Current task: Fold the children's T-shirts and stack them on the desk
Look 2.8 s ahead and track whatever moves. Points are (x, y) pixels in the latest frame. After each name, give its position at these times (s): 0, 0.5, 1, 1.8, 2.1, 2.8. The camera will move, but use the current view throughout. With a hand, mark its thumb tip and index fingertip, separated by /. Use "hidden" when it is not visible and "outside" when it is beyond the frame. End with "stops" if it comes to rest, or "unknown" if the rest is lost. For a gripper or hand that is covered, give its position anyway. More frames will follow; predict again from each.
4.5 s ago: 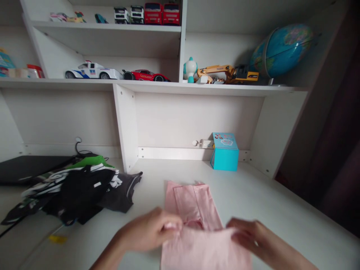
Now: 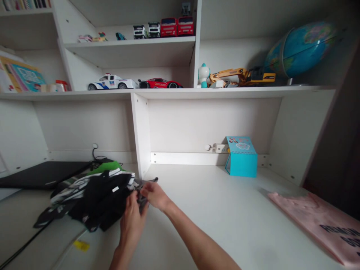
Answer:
dark gray printed T-shirt: (141, 194) (152, 160) (201, 198) (223, 203) (235, 222) (215, 206)
left hand: (143, 203)/(139, 196) (146, 138)/(144, 135) (173, 152)/(172, 152) (162, 160)/(163, 160) (151, 139)/(153, 140) (194, 192)/(195, 188)
right hand: (143, 193)/(142, 195) (163, 182)/(172, 161) (236, 175)/(236, 177) (313, 199)/(305, 193) (305, 162)/(294, 167) (229, 220)/(228, 207)

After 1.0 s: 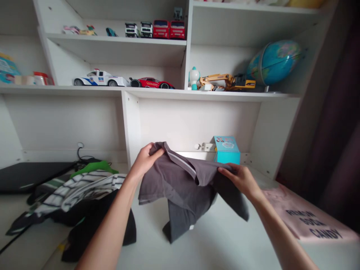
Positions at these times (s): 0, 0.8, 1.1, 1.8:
dark gray printed T-shirt: (188, 191) (206, 195) (215, 210) (202, 201)
left hand: (164, 149)/(162, 150) (153, 158)/(154, 158) (143, 137)/(145, 138) (183, 188)/(184, 184)
right hand: (220, 170)/(220, 172) (277, 186)/(272, 182) (272, 157)/(265, 161) (214, 212)/(213, 200)

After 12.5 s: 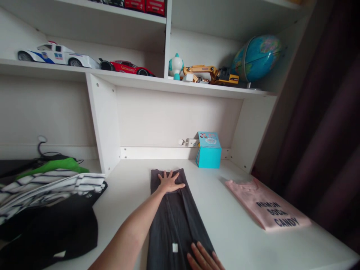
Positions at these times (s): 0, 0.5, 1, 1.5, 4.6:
dark gray printed T-shirt: (175, 218) (174, 222) (176, 237) (178, 211) (169, 214)
left hand: (185, 185)/(179, 174) outside/(184, 265) (156, 223)/(162, 223) (161, 184)/(162, 186) (184, 203)/(181, 187)

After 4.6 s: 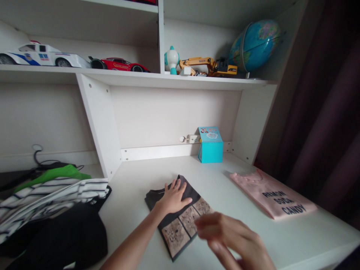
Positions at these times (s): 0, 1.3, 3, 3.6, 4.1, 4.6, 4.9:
dark gray printed T-shirt: (179, 214) (211, 225) (288, 209) stops
black T-shirt with colorful print: (65, 241) (65, 241) (65, 241) (65, 241) (48, 261) (141, 164) (183, 182)
left hand: (192, 200)/(187, 185) (171, 218)/(165, 201) (195, 218)/(195, 216) (194, 216)/(197, 217) (194, 219)/(197, 219) unknown

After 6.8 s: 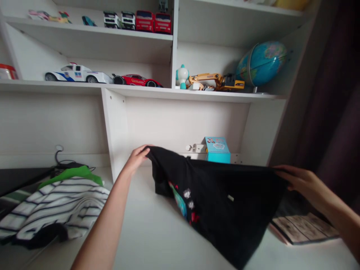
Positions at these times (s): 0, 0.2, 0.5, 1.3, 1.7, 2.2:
black T-shirt with colorful print: (219, 202) (227, 174) (200, 216) (190, 211) (201, 180) (202, 187)
left hand: (152, 150)/(154, 147) (143, 142)/(145, 138) (146, 179)/(144, 182) (139, 191)/(141, 178) (138, 154)/(139, 154) (114, 117)/(117, 113)

